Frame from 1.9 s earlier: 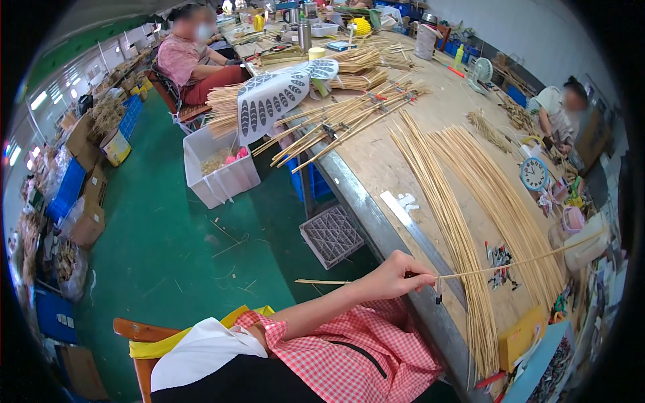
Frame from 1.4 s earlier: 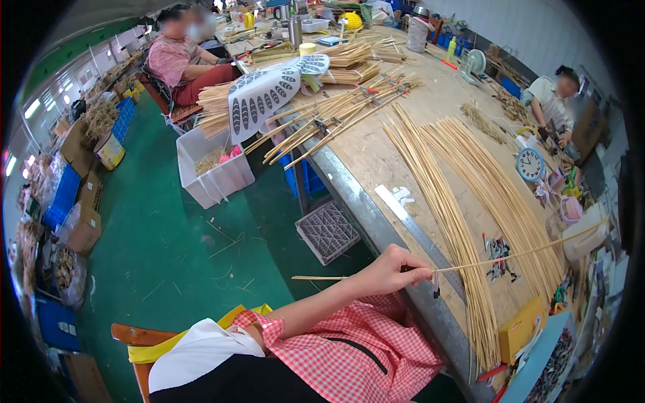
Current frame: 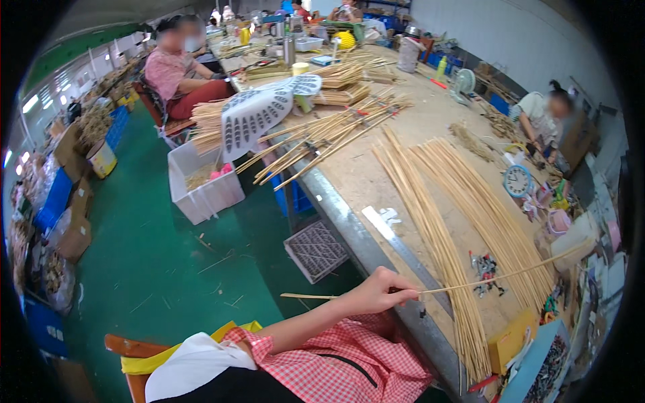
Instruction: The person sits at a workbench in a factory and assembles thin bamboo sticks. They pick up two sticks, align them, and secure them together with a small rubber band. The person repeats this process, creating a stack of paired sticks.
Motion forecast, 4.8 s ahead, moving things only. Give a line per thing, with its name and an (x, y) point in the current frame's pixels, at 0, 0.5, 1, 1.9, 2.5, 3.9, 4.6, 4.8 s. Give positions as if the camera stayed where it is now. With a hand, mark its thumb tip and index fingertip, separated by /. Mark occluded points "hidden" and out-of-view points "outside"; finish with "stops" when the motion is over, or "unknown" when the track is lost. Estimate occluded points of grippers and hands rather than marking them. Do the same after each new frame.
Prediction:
bundle of thin bamboo sticks: (425, 292) (426, 293) (425, 294) (424, 291) (425, 291) (437, 295) (414, 291) (410, 293)
black-tipped metal clip: (422, 307) (422, 308) (421, 308) (420, 307) (421, 307) (429, 309) (399, 302) (394, 304)
left hand: (415, 296)/(417, 296) (414, 296)/(416, 297) (413, 296)/(415, 296) (411, 294)/(414, 296) (412, 294)/(415, 296) (375, 237)/(378, 203) (358, 242)/(338, 184) (382, 262)/(391, 234)

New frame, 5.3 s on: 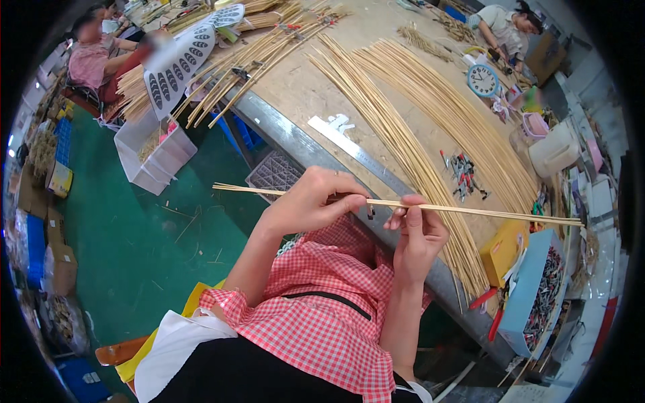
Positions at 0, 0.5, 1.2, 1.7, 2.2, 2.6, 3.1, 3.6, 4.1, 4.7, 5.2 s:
bundle of thin bamboo sticks: (383, 203) (380, 194) (380, 199) (385, 206) (377, 227) (371, 220) (365, 225) (365, 228) (376, 222) (383, 215) (377, 204)
black-tipped metal clip: (371, 211) (371, 204) (386, 214) (379, 219) hidden hidden hidden hidden (313, 251) (326, 242) hidden
left hand: (362, 201)/(367, 198) (360, 194)/(366, 188) (361, 202)/(363, 197) (332, 180)/(318, 112) (384, 237)/(400, 219) (378, 226)/(388, 215) (380, 232)/(387, 222) (377, 234)/(383, 226) (379, 220)/(389, 213) (380, 216)/(380, 223) (380, 206)/(381, 208)
right hand: (413, 206)/(404, 200) (368, 212)/(370, 199) (393, 211)/(393, 199) (426, 212)/(420, 207) (361, 221)/(358, 221) (358, 220)/(355, 217) (425, 225)/(424, 212) (429, 223)/(429, 218) (427, 213)/(422, 212) (447, 201)/(445, 198) (476, 208)/(481, 201)

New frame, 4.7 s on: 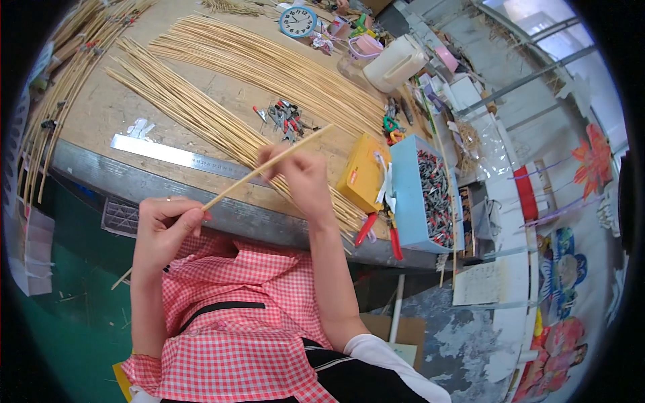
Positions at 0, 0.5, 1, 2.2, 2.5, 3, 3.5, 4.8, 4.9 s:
bundle of thin bamboo sticks: (205, 209) (197, 200) (197, 205) (196, 213) (203, 172) (177, 164) (64, 108) (64, 99) (64, 99)
black-tipped metal clip: (166, 268) hidden hidden (172, 243) (230, 194) (236, 178) hidden hidden hidden
small metal clip: hidden (319, 132) (227, 202) (289, 194) (350, 186) hidden hidden hidden hidden
left hand: (202, 212)/(206, 218) (197, 201)/(200, 203) (202, 202)/(205, 201) (140, 183)/(150, 177) (62, 187)/(64, 173) (58, 205)/(54, 194) (21, 156)/(21, 156) (162, 184)/(164, 168) (161, 184)/(163, 169)
right hand: (271, 159)/(268, 156) (315, 148)/(318, 139) (235, 213)/(222, 197) (321, 172)/(308, 171) (374, 175)/(366, 168) (381, 172)/(371, 160) (359, 168)/(351, 157) (352, 115)/(354, 115) (352, 114)/(355, 114)

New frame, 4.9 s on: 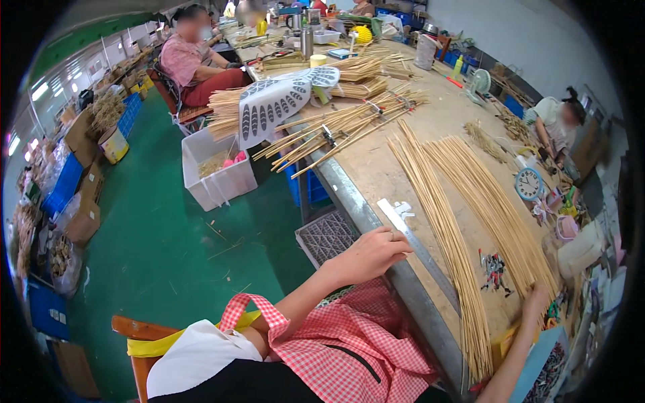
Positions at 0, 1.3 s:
left hand: (403, 258)/(411, 250) (403, 234)/(411, 227)
right hand: (533, 289)/(534, 290) (463, 325)/(467, 324)

